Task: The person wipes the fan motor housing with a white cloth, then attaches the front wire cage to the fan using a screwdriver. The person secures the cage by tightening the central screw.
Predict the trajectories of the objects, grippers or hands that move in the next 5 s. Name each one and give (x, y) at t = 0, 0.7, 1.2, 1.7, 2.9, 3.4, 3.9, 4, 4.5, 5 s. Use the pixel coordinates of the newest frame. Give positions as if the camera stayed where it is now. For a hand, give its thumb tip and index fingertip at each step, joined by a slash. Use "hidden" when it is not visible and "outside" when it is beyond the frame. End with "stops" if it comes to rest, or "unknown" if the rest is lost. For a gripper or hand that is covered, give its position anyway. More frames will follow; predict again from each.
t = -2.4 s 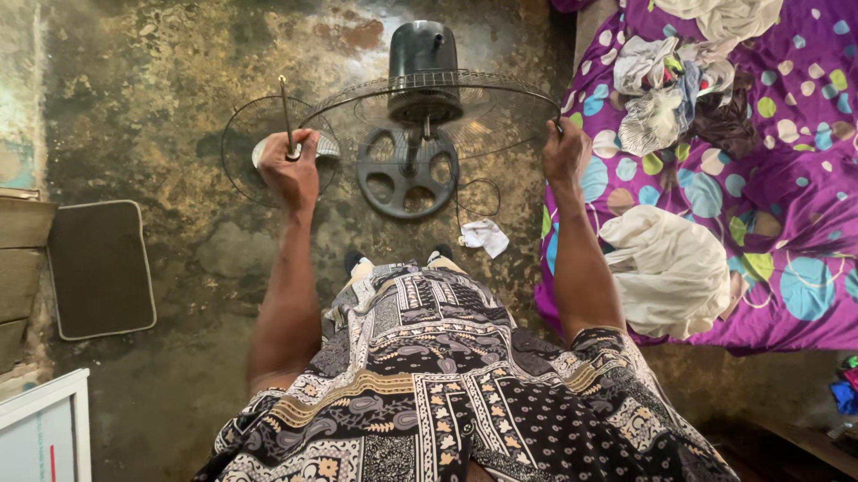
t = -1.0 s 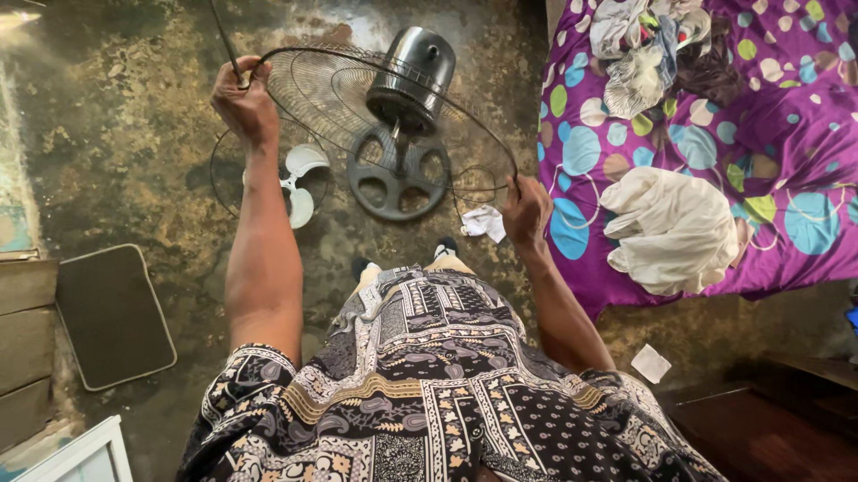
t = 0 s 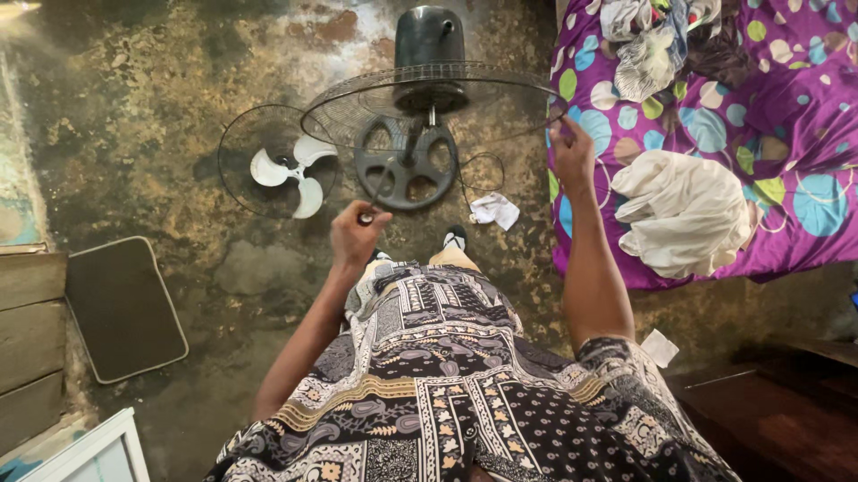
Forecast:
red-handled screwdriver: (365, 218) (399, 197) (383, 200) (380, 201) (384, 200) (382, 191) (406, 198) (408, 195) (393, 190) (397, 187)
round wire fan cage: (429, 102) (386, 117) stops
left hand: (388, 215)/(374, 209) (399, 203)/(399, 191) (386, 196)/(383, 182) (382, 199)/(378, 184) (387, 201)/(382, 187) (385, 202)/(377, 194) (401, 208)/(399, 211) (395, 211)/(408, 219) (405, 215)/(384, 215) (403, 211)/(393, 204)
right hand: (551, 131)/(558, 117) (452, 150)/(452, 155) (419, 154)/(420, 160) (416, 159)/(418, 165) (413, 157)/(411, 161) (399, 168)/(399, 167) (399, 166)/(395, 173) (399, 164)/(395, 171) (390, 158)/(391, 161) (393, 155)/(390, 162)

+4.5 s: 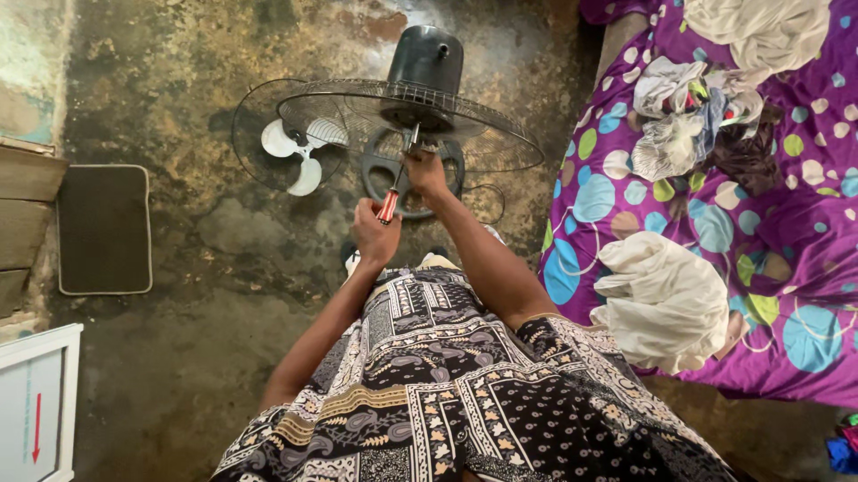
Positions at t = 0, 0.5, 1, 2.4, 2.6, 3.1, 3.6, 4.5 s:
red-handled screwdriver: (395, 186) (401, 184) (399, 186) (383, 183) (381, 183) (382, 178) (394, 179) (425, 222)
left hand: (399, 213)/(379, 207) (398, 208)/(391, 199) (388, 203)/(399, 208) (385, 201)/(381, 195) (385, 201)/(366, 191) (382, 198)/(369, 188) (393, 202)/(383, 192) (414, 241)/(409, 230)
right hand: (403, 155)/(402, 159) (406, 154)/(401, 159) (401, 159)/(396, 164) (419, 156)/(412, 159) (414, 158)/(409, 163) (413, 165)/(407, 171) (418, 154)/(416, 157) (500, 176)/(496, 158)

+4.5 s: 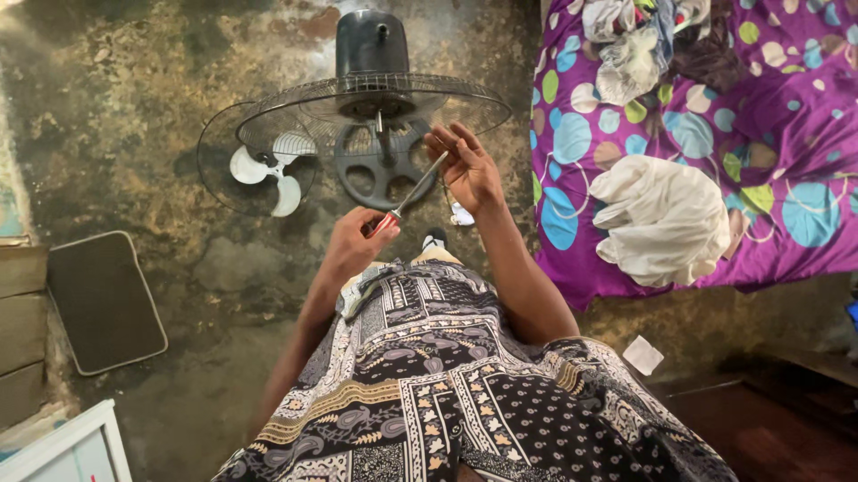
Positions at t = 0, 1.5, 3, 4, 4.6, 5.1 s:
red-handled screwdriver: (401, 209) (402, 216) (417, 191) (421, 190) (417, 167) (419, 163)
left hand: (395, 231)/(387, 221) (389, 239)/(387, 225) (404, 218)/(396, 199) (418, 213)/(408, 202) (419, 181)/(418, 187) (421, 172)/(424, 178)
right hand: (463, 143)/(454, 126) (469, 170)/(455, 155) (478, 127)/(457, 125) (461, 121)/(444, 125) (438, 104)/(422, 106) (434, 99)/(420, 99)

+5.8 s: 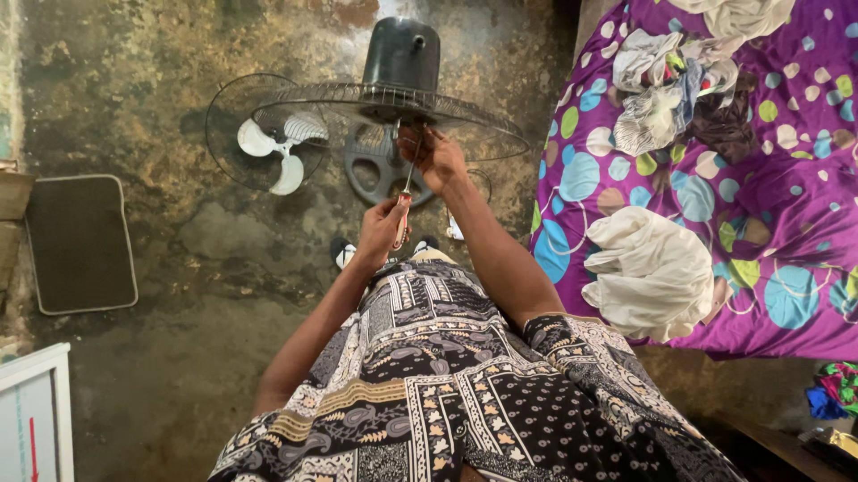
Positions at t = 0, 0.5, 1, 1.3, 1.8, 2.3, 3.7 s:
left hand: (404, 201)/(410, 204) (415, 201)/(411, 201) (407, 209)/(418, 212) (416, 210)/(411, 202) (407, 213)/(419, 216) (421, 210)/(406, 210) (411, 202)/(422, 213)
right hand: (429, 128)/(416, 124) (427, 131)/(417, 131) (421, 138)/(416, 144) (426, 137)/(414, 141) (421, 141)/(415, 150) (417, 138)/(411, 151) (415, 142)/(409, 157)

